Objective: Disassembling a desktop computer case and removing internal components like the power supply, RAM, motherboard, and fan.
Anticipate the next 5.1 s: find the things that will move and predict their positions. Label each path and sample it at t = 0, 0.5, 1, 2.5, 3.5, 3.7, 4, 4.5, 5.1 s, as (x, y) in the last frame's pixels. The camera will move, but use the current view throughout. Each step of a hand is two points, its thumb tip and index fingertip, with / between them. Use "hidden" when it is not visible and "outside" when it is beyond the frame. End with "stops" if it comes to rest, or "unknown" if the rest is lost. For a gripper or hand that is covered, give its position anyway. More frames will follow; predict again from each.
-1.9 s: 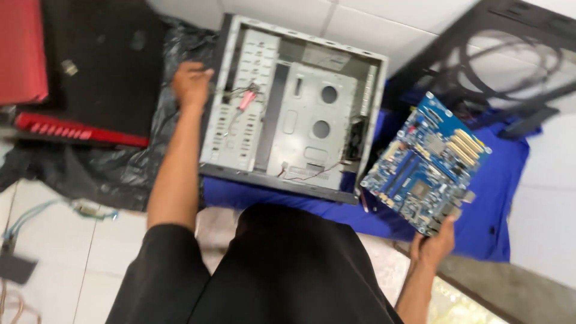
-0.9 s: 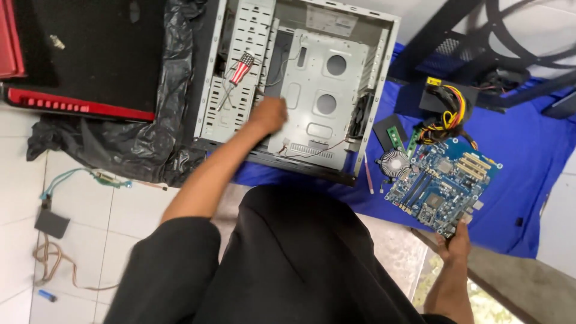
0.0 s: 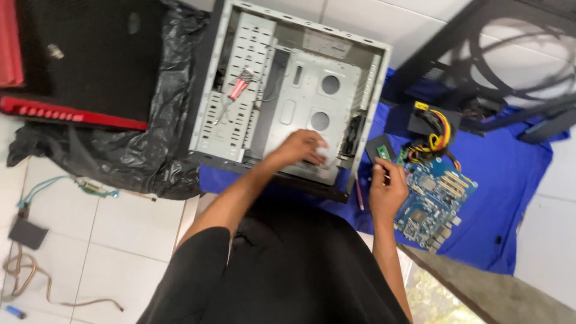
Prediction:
flag-patterned screwdriver: (234, 95) (234, 93) (234, 92) (406, 173) (403, 166) (399, 169) (400, 166) (396, 166) (402, 167)
left hand: (320, 144)/(323, 144) (230, 100)/(227, 92) (225, 99)/(221, 100) (361, 156)/(357, 145) (368, 158)/(363, 150) (369, 159)/(364, 150) (370, 161)/(364, 146) (371, 166)/(363, 145) (369, 171)/(359, 145)
right hand: (378, 167)/(377, 160) (383, 183)/(389, 175) (376, 177)/(378, 170) (408, 181)/(415, 172) (409, 171)/(414, 168) (411, 167)/(410, 165) (404, 175)/(413, 168) (411, 164)/(404, 164) (404, 177)/(408, 162)

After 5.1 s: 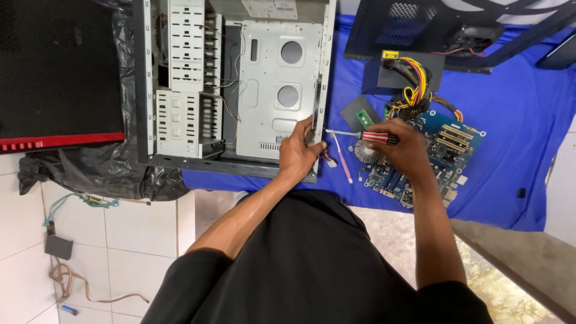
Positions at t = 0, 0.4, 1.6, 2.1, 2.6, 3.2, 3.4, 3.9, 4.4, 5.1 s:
flag-patterned screwdriver: (363, 135) (347, 121) (360, 97) (360, 94) (360, 93) (363, 94) (362, 95) (362, 100) (370, 90) (363, 85)
left hand: (324, 146)/(311, 119) (324, 146)/(312, 117) (324, 112)/(313, 85) stops
right hand: (364, 146)/(367, 128) (333, 127)/(332, 126) (362, 109)/(361, 92) (364, 107)/(362, 88) (359, 104)/(356, 90) (361, 103)/(358, 91) (362, 104)/(358, 92) (365, 111)/(363, 98) (373, 98)/(367, 87) (372, 91)/(368, 80)

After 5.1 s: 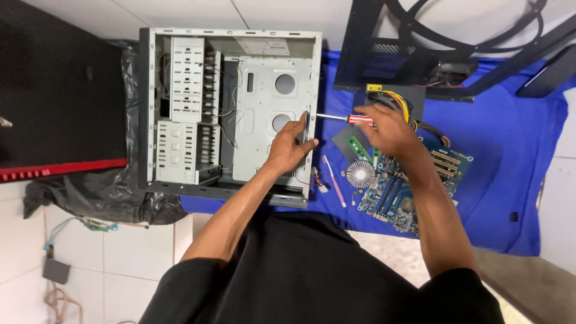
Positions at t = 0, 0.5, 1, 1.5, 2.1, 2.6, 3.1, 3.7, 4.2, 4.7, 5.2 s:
flag-patterned screwdriver: (351, 119) (348, 120) (348, 117) hidden hidden hidden (350, 196) (283, 236) (404, 246) (413, 211) hidden
black case fan: (304, 131) (306, 130) (306, 130) (305, 135) (294, 138) (290, 136) (229, 122) (257, 142) (420, 186) (404, 165) (397, 168)
left hand: (316, 143)/(305, 117) (309, 133)/(308, 120) (312, 131)/(310, 117) (311, 131)/(309, 119) (292, 131)/(293, 116) (287, 134)/(284, 133) (214, 122)/(225, 125) (216, 144)/(232, 115) (338, 222)/(344, 178) (214, 184)/(214, 164) (124, 149)/(121, 135)
right hand: (359, 125)/(356, 115) (356, 129)/(356, 119) (351, 119)/(354, 115) (319, 121)/(319, 117) (326, 125)/(324, 122) (342, 147)/(337, 143) (345, 159)/(339, 160) (284, 209)/(274, 179) (444, 202)/(429, 217) (416, 174)/(414, 186) (405, 161)/(453, 173)

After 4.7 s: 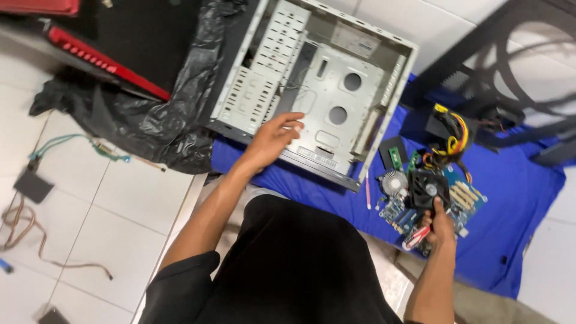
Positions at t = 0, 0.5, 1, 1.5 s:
open grey computer case: (311, 88) (309, 92) (319, 100) (313, 102)
left hand: (296, 133)/(303, 115) (219, 71)/(219, 58) (260, 45)/(245, 29) (228, 50)/(213, 21)
right hand: (438, 199)/(431, 210) (438, 182)/(478, 204) (387, 81)/(402, 85) (394, 97)/(403, 103)

